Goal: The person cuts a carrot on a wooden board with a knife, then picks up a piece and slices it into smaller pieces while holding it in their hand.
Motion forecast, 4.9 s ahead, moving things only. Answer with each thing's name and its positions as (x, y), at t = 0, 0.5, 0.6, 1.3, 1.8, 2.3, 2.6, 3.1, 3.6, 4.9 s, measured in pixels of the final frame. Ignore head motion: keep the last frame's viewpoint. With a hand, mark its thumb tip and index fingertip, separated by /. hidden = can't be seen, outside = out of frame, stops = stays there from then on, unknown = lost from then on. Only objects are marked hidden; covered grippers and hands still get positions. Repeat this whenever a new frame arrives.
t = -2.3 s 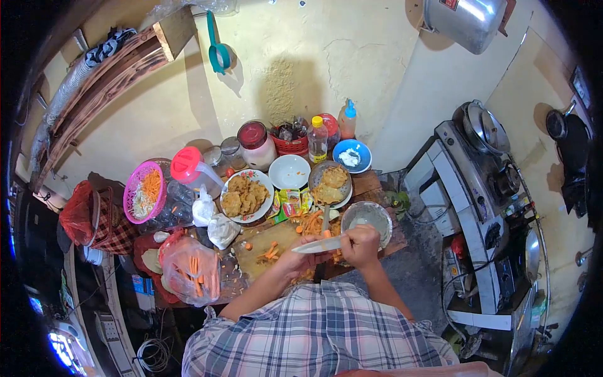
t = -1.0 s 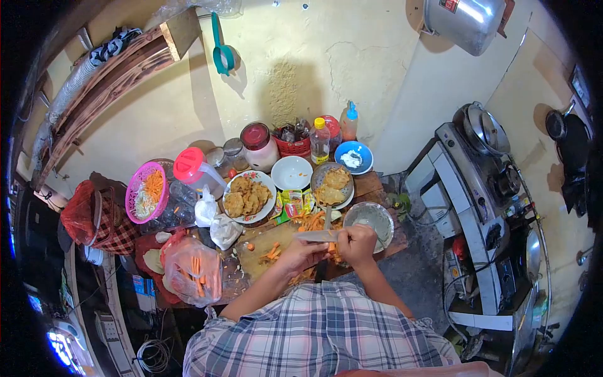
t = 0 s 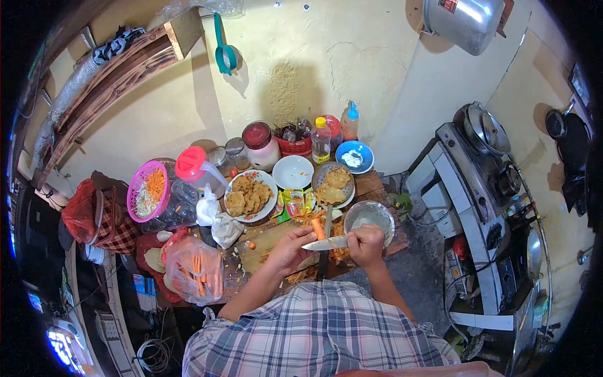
orange carrot piece: (318, 230) (326, 233) (325, 232) (323, 232) (326, 234) (331, 241) (332, 243) (317, 230) (316, 230) (322, 234)
left hand: (312, 233)/(320, 227) (320, 238)/(327, 236) (320, 238)/(327, 235) (317, 238)/(323, 234) (319, 240)/(327, 235) (324, 242)/(329, 236) (324, 244)/(330, 239) (311, 234)/(318, 228) (310, 234)/(318, 228) (317, 242)/(325, 239)

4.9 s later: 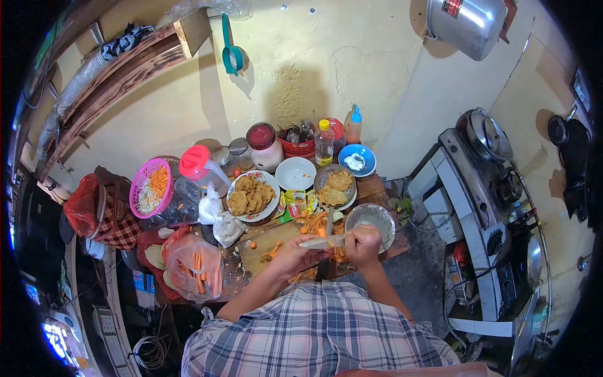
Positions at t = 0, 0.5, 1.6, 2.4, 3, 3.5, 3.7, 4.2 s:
left hand: (318, 242)/(326, 239) (320, 243)/(328, 240) (311, 234)/(315, 221) (311, 236)/(317, 230) (321, 244)/(325, 236) (313, 238)/(318, 231) (312, 238)/(319, 231) (320, 244)/(325, 238)

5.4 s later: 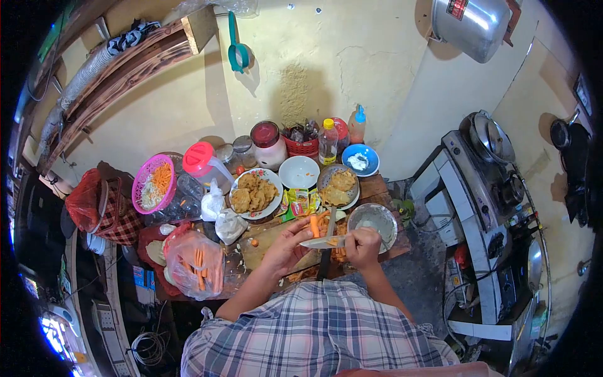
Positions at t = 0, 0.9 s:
left hand: (310, 232)/(313, 219) (315, 237)/(321, 230)

